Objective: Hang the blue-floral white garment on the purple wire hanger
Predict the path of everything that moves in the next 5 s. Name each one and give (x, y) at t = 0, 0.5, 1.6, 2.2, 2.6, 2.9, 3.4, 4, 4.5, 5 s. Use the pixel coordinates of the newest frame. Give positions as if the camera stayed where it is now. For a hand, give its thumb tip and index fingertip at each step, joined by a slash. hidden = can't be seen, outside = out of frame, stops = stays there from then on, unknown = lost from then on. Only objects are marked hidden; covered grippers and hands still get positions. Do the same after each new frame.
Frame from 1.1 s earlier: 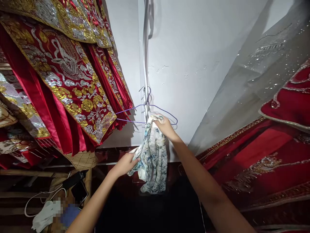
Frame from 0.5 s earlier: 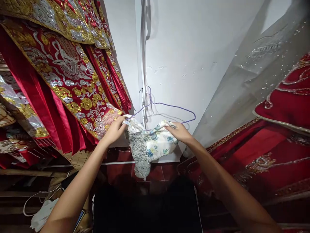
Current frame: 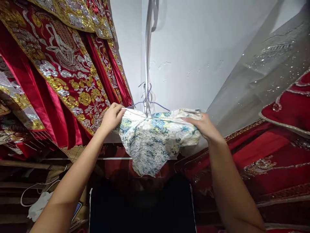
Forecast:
blue-floral white garment: (154, 137) (151, 143) (132, 160) (147, 145) (151, 141) (143, 136) (139, 136) (143, 139) (145, 140) (135, 138)
purple wire hanger: (148, 110) (149, 109) (132, 140) (143, 114) (144, 114) (140, 111) stops
left hand: (125, 111)/(126, 110) (117, 118)/(118, 119) (133, 127)/(136, 120) (135, 128)/(132, 129) (140, 131)/(139, 136) (138, 135)/(139, 136) (134, 144)/(136, 141) (144, 157)/(144, 159) (141, 121)/(140, 115) (102, 120)/(105, 122)
right hand: (183, 118)/(182, 114) (186, 115)/(179, 117) (159, 135)/(156, 136) (179, 114)/(175, 118) (157, 113)/(155, 107) (153, 134)/(149, 135) (141, 148)/(140, 152) (145, 129)/(144, 132) (145, 118)/(143, 123) (145, 139)/(143, 145)

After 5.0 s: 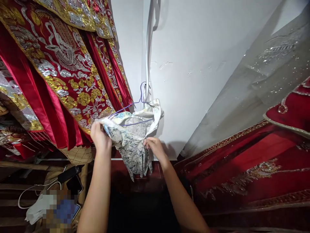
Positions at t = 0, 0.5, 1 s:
blue-floral white garment: (136, 139) (149, 156) (146, 155)
left hand: (102, 120)/(106, 122) (145, 141)/(146, 142) (140, 153)/(140, 156)
right hand: (145, 140)/(144, 146) (153, 145)/(147, 148) (150, 129)/(148, 122)

